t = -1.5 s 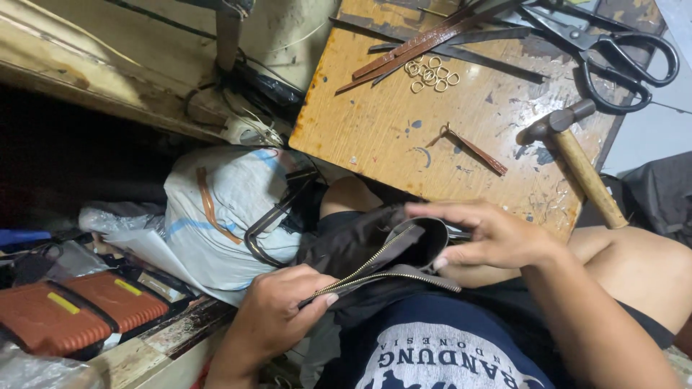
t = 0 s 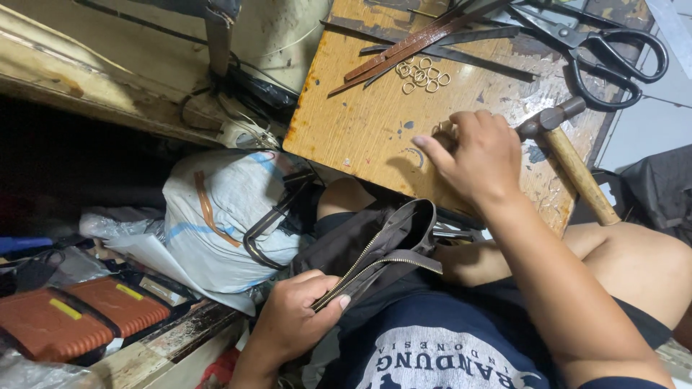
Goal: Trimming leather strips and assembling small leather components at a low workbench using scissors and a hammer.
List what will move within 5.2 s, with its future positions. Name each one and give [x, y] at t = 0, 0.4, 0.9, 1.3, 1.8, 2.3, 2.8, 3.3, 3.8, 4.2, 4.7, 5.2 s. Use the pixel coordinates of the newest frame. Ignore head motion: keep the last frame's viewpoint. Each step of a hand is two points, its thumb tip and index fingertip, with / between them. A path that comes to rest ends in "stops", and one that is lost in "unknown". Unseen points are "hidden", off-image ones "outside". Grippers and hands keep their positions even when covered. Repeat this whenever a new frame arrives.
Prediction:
dark brown zippered fabric pouch: [365, 257] [367, 256] [367, 251] [371, 254] [370, 255] [367, 253] [377, 259] [381, 259] [383, 257] [381, 255] [382, 257] [385, 262]
brown leather zipper pull with ring: [443, 129] [434, 175] [419, 249] [413, 259] [401, 277] [409, 271] [406, 277] [407, 255] [407, 258] stops
left hand: [341, 301]/[344, 293] [342, 299]/[345, 291] [345, 296]/[347, 290] [348, 298]/[351, 289] [360, 301]/[370, 273] [357, 297]/[364, 273] [370, 289]/[384, 265] [381, 268]/[389, 249] [389, 268]/[394, 259] [382, 267]/[391, 254] [378, 264]/[382, 257] [373, 260]/[378, 249]
right hand: [415, 137]/[453, 134] [444, 142]/[437, 133] [431, 258]/[421, 237] [423, 268]/[413, 259] [411, 289]/[407, 281] [418, 277]/[409, 274] [415, 280]/[406, 276] [418, 263]/[401, 246] [414, 265]/[407, 259] stops

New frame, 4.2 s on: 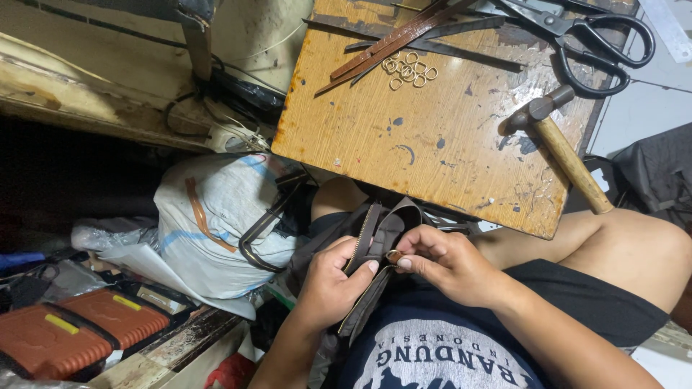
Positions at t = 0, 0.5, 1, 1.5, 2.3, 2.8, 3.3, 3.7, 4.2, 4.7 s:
dark brown zippered fabric pouch: [370, 255] [371, 257] [373, 262] [373, 262] [374, 262] [374, 262] [374, 263] [375, 263] [375, 263] [381, 240]
left hand: [370, 267]/[379, 253] [367, 265]/[371, 258] [362, 261]/[366, 249] [361, 261]/[366, 251] [362, 260]/[364, 243] [361, 261]/[365, 245] [361, 261]/[367, 249] [363, 260]/[367, 246] [364, 261]/[369, 241] [391, 275]/[387, 257]

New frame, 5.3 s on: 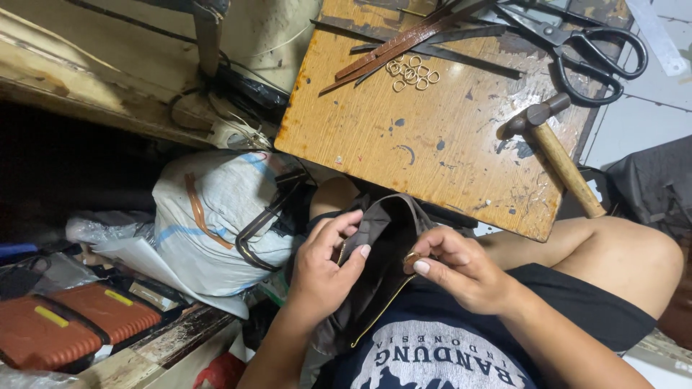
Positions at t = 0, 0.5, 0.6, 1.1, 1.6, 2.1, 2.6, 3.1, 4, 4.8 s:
dark brown zippered fabric pouch: [378, 266] [375, 262] [376, 260] [384, 222] [384, 232] [381, 218] [386, 220] [367, 202] [370, 217] [383, 236]
brown leather zipper pull with ring: [412, 261] [426, 233] [422, 236] [419, 231] [454, 151] [445, 135] [469, 141] stops
thin brass awl needle: [417, 12] [417, 12] [417, 12] [417, 12] [417, 12] [417, 12] [417, 12] hidden hidden [456, 207]
left hand: [362, 252]/[358, 215] [374, 200]/[377, 191] [375, 198]/[375, 189] [402, 229]/[389, 198] [387, 225]/[388, 206] [399, 212]/[396, 198] [400, 208]/[401, 195] [401, 212]/[402, 200] [405, 216]/[400, 209] [411, 218]/[397, 217]
right hand: [424, 267]/[417, 257] [436, 238]/[431, 225] [434, 239]/[427, 226] [432, 238]/[425, 225] [462, 160]/[461, 149] [457, 137]/[452, 124] [453, 107]/[453, 90] [409, 27]/[419, 35] outside [428, 209]/[430, 206]

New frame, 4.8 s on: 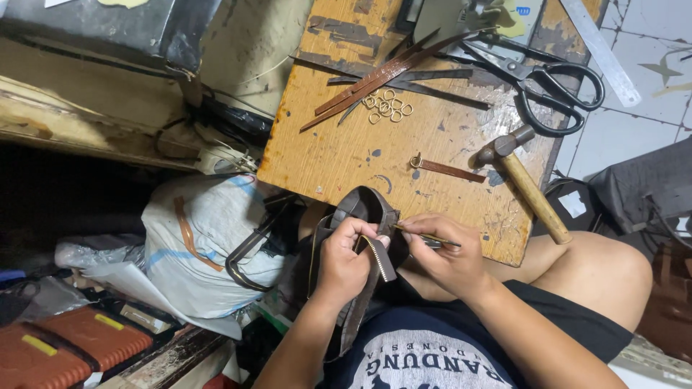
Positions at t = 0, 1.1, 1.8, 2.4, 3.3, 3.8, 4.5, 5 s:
dark brown zippered fabric pouch: [362, 259] [367, 263] [355, 252] [346, 272] [322, 276] [327, 287] [359, 274] [357, 275]
thin brass awl needle: [426, 234] [437, 233] [376, 243] hidden hidden hidden hidden [447, 289]
left hand: [389, 241]/[375, 240] [391, 243]/[379, 245] [384, 259]/[371, 235] [317, 302]/[305, 285] [303, 325]/[319, 303] [333, 310]/[334, 303] [335, 286]/[344, 268] [344, 272]/[356, 249]
right hand: [403, 234]/[404, 231] [414, 233]/[413, 232] [376, 261]/[385, 245] [382, 254]/[386, 251] [323, 242]/[329, 237] [290, 237]/[286, 238] [394, 245]/[403, 238] [421, 271]/[405, 270]

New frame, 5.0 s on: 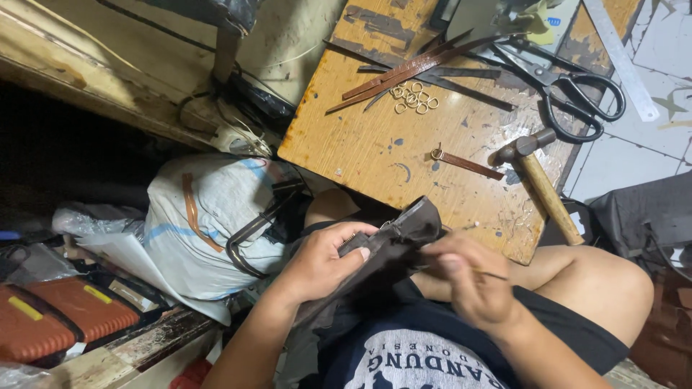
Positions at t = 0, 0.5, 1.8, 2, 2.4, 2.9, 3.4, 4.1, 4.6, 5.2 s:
dark brown zippered fabric pouch: [373, 259] [372, 268] [361, 274] [343, 255] [338, 250] [333, 256] [297, 274] [343, 261] [354, 267] [354, 267]
thin brass awl needle: [476, 269] [428, 267] [446, 133] [448, 117] [472, 120] stops
left hand: [361, 255]/[374, 234] [365, 261]/[378, 240] [319, 286]/[343, 269] [313, 283]/[333, 270] [308, 278]/[329, 260] [299, 272]/[316, 264] [246, 317]/[258, 308] [320, 260]/[325, 247] [323, 272]/[323, 258] [329, 281]/[326, 268]
right hand: [444, 256]/[426, 256] [404, 259]/[405, 250] [462, 133]/[459, 128] [470, 124]/[464, 113] [440, 167]/[438, 151] [385, 292]/[370, 281] [338, 235]/[318, 205] [390, 268]/[368, 215] [399, 250]/[392, 231] [409, 245]/[405, 241]

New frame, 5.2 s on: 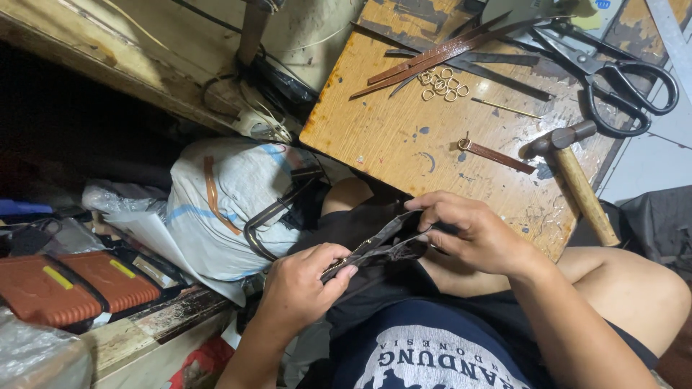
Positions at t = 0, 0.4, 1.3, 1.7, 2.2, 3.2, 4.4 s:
left hand: [347, 270]/[345, 257] [350, 273]/[348, 259] [355, 282]/[356, 264] [359, 277]/[363, 266] [374, 281]/[376, 263] [330, 309]/[337, 290] [326, 289]/[318, 279]
right hand: [431, 239]/[427, 235] [420, 270]/[420, 242] [439, 243]/[422, 214] [429, 223]/[414, 204] [401, 262]/[393, 244] [438, 257]/[434, 244] [438, 241]/[441, 240]

